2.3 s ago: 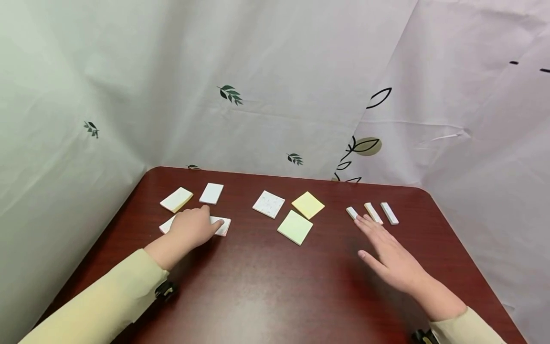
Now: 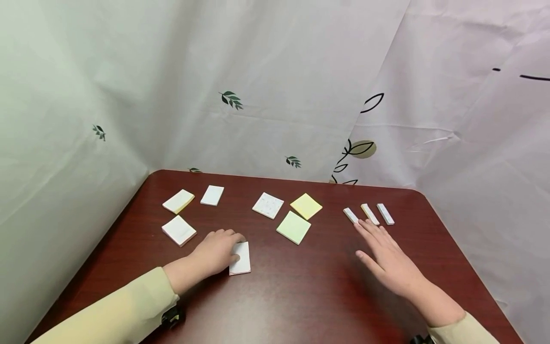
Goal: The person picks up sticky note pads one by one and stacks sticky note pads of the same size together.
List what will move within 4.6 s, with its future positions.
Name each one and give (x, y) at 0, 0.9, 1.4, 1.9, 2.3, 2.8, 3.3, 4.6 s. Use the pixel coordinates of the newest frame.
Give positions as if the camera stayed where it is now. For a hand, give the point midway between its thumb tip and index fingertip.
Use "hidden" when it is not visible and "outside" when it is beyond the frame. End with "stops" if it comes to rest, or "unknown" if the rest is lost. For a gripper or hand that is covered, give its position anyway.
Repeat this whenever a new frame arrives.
left hand: (235, 252) (239, 253) (244, 257) (241, 260) (237, 250) (228, 242) (236, 247) (236, 262)
right hand: (354, 241) (351, 245) (349, 249) (352, 250) (352, 250) (353, 250) (353, 252) (349, 255)

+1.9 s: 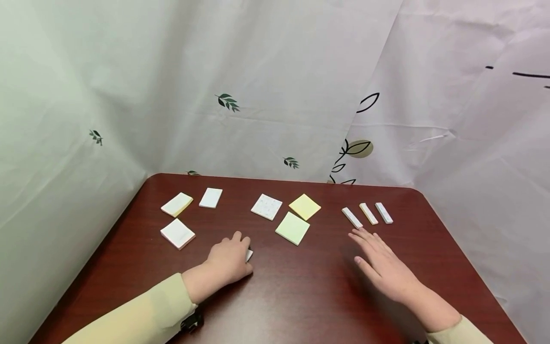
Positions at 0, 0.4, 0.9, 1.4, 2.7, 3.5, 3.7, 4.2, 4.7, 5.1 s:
left hand: (241, 261) (236, 252) (227, 245) (235, 249) (236, 264) (238, 262) (234, 253) (210, 247) (197, 249) (193, 251)
right hand: (351, 249) (351, 249) (351, 249) (352, 251) (348, 255) (348, 252) (348, 251) (348, 249) (342, 248) (313, 252)

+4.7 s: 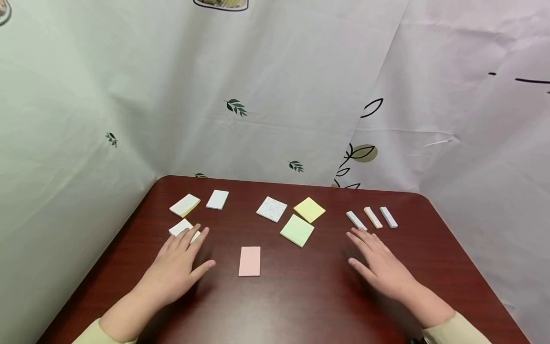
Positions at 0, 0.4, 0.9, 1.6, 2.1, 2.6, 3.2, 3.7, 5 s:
peach rectangular sticky note pad: (184, 232) (184, 232) (184, 232) (184, 232) (184, 232) (184, 232) (186, 233) (187, 233) (200, 236)
left hand: (205, 248) (201, 249) (199, 250) (196, 250) (195, 247) (180, 230) (174, 237) (175, 236) (192, 233)
right hand: (346, 249) (317, 253) (278, 260) (255, 263) stops

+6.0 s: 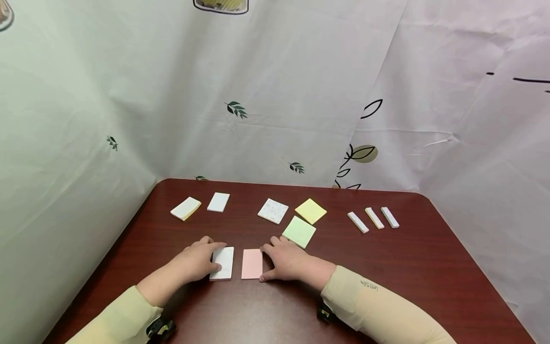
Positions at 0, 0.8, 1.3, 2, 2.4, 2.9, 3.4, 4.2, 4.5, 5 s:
peach rectangular sticky note pad: (222, 263) (221, 263) (223, 264) (225, 256) (226, 251) (224, 250) (227, 256) (224, 263) stops
left hand: (217, 261) (217, 262) (220, 271) (221, 263) (219, 259) (219, 248) (224, 247) (220, 256) stops

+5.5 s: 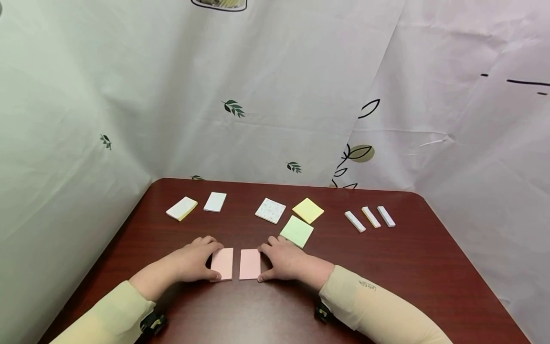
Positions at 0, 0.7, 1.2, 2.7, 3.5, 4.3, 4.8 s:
peach rectangular sticky note pad: (222, 264) (224, 262) (225, 259) (245, 260) (250, 260) stops
left hand: (216, 266) (219, 261) (220, 253) (236, 258) (241, 259) stops

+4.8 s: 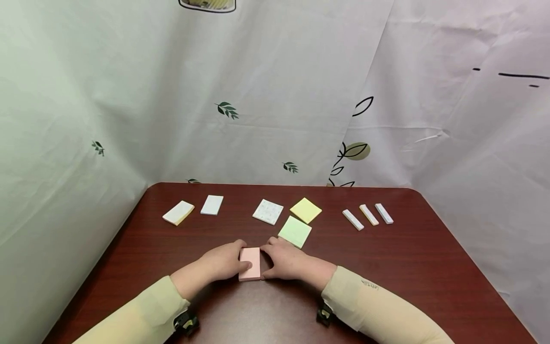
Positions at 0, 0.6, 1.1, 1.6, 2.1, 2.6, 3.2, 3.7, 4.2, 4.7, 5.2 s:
white-backed blue rectangular sticky note pad: (212, 204) (212, 204) (212, 204) (212, 204) (212, 204) (212, 204) (214, 203) (216, 205) (213, 214) (211, 239) (216, 264)
left hand: (242, 260) (232, 256) (215, 244) (211, 239) (212, 220) (212, 204) (211, 202) (210, 201) (204, 206) (204, 236) (207, 261)

